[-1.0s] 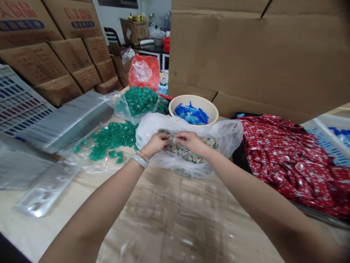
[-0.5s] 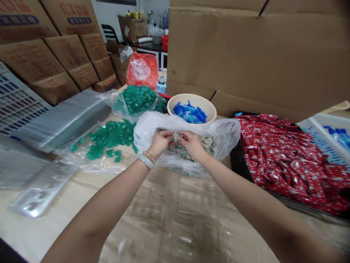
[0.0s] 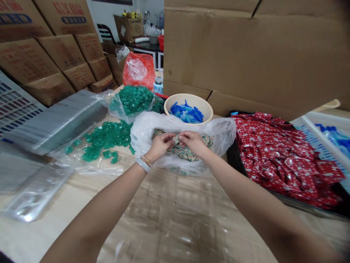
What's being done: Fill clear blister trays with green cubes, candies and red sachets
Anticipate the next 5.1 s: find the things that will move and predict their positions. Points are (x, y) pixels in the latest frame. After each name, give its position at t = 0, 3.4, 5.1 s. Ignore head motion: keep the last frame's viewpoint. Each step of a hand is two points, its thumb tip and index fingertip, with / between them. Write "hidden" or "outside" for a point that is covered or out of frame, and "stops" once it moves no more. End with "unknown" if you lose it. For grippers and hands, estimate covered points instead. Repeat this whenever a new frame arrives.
green-and-white wrapped candy: (177, 138) (206, 185) (206, 185)
left hand: (175, 142)/(178, 137) (159, 138)/(165, 136) (177, 136)/(177, 134)
right hand: (179, 137)/(177, 138) (167, 137)/(166, 137) (181, 139)/(177, 135)

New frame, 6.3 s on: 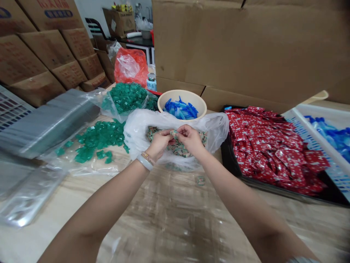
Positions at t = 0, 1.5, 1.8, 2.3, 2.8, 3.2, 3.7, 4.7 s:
green-and-white wrapped candy: (174, 133) (177, 133) (178, 132) (179, 137) (186, 134) (208, 186) (200, 223) (201, 222)
left hand: (177, 135)/(179, 133) (177, 132)/(177, 130) (178, 132)/(178, 129) (178, 139)/(181, 135) (185, 139)/(187, 134) (206, 187)/(203, 174) outside/(192, 244) (172, 142)/(172, 137)
right hand: (175, 134)/(178, 133) (181, 135)/(181, 136) (181, 135)/(181, 136) (180, 145)/(175, 133) (186, 138)/(186, 135) (210, 196)/(211, 194) (209, 232)/(205, 225) (188, 143)/(185, 143)

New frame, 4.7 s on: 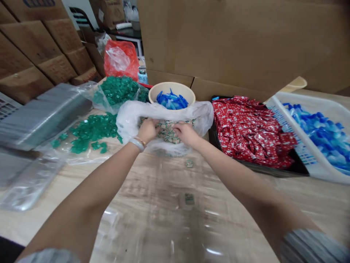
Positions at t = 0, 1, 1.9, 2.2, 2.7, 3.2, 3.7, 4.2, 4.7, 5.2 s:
green-and-white wrapped candy: hidden hidden hidden (160, 125) (162, 124) (163, 121) (165, 123) (147, 174) stops
left hand: (161, 130)/(162, 126) (150, 132)/(154, 129) (149, 130)/(152, 129) (156, 128)/(159, 123) (162, 124)/(162, 121) (161, 123)/(160, 120) (166, 128)/(166, 122) (136, 181)/(141, 174) (139, 184)/(145, 180) (140, 184)/(147, 174)
right hand: (177, 130)/(174, 131) (159, 134)/(158, 131) (161, 132)/(160, 130) (163, 129)/(160, 126) (165, 124)/(163, 123) (167, 120)/(169, 120) (167, 126)/(164, 124) (148, 177)/(145, 175) (151, 177)/(151, 178) (150, 177)/(150, 175)

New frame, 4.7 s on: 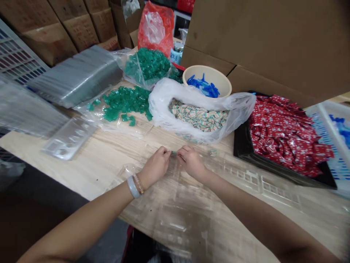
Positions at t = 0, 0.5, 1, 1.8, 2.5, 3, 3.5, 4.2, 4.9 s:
green-and-white wrapped candy: hidden hidden hidden hidden hidden hidden (193, 110) (153, 197) (152, 192)
left hand: (168, 159)/(173, 158) (171, 160)/(176, 152) (188, 116)/(189, 114) (192, 112)/(190, 114) (192, 112)/(190, 114) (190, 112)/(189, 115) (191, 112)/(192, 112) (139, 194)/(143, 188) (143, 200)/(150, 193)
right hand: (178, 156)/(177, 157) (177, 155)/(177, 155) (196, 117)/(191, 113) (197, 113)/(192, 112) (198, 115)/(194, 115) (196, 114)/(193, 116) (196, 114)/(192, 110) (157, 196)/(155, 193) (158, 194)/(153, 189)

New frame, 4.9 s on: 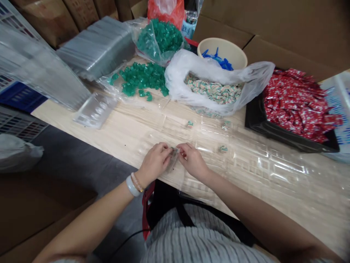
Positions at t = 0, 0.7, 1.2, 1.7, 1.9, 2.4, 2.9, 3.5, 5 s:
green-and-white wrapped candy: (176, 151) (177, 149) (177, 147) (176, 143) (176, 141) (175, 142) (179, 146) (177, 143) (177, 144)
left hand: (168, 157)/(174, 152) (173, 153)/(175, 153) (175, 149)/(176, 148) (175, 143)/(174, 141) (177, 141)/(176, 139) (178, 144)/(180, 142) (180, 146)/(182, 148) (178, 143)/(183, 144) (207, 92)/(203, 90)
right hand: (180, 153)/(175, 150) (183, 153)/(179, 151) (185, 151)/(179, 150) (184, 149)/(179, 148) (182, 147)/(179, 147) (192, 147)/(189, 148) (189, 153)/(186, 154) (182, 147)/(181, 147) (214, 93)/(209, 91)

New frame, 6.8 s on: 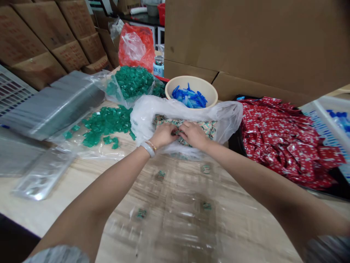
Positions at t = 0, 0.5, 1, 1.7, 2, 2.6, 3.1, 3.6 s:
green-and-white wrapped candy: hidden (179, 124) outside (196, 247) (199, 256) (198, 261) stops
left hand: (178, 135)/(177, 132) (180, 128)/(179, 117) outside/(198, 260) outside/(192, 260) outside outside (192, 241)/(204, 232) (200, 141)/(198, 142)
right hand: (180, 134)/(180, 132) (182, 124)/(183, 125) outside outside outside outside (223, 231)/(218, 231) (207, 143)/(207, 139)

